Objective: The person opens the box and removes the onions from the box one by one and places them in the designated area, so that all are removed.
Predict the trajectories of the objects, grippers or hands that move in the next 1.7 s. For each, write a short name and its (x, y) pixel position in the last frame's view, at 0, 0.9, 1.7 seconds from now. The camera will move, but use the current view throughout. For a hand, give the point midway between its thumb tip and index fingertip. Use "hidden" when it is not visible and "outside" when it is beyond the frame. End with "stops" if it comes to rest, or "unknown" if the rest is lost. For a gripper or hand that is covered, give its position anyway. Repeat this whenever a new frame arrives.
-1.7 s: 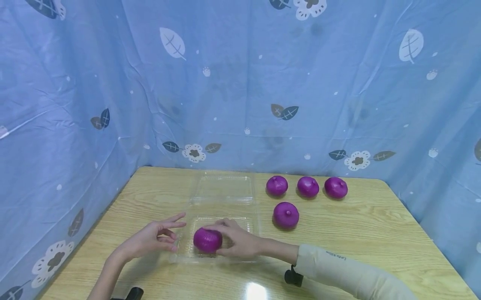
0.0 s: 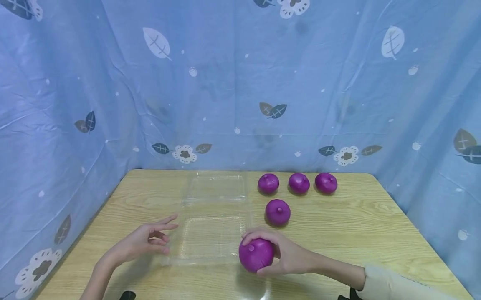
purple onion: (256, 254) (311, 280) (318, 238)
right hand: (252, 262) (312, 290) (318, 242)

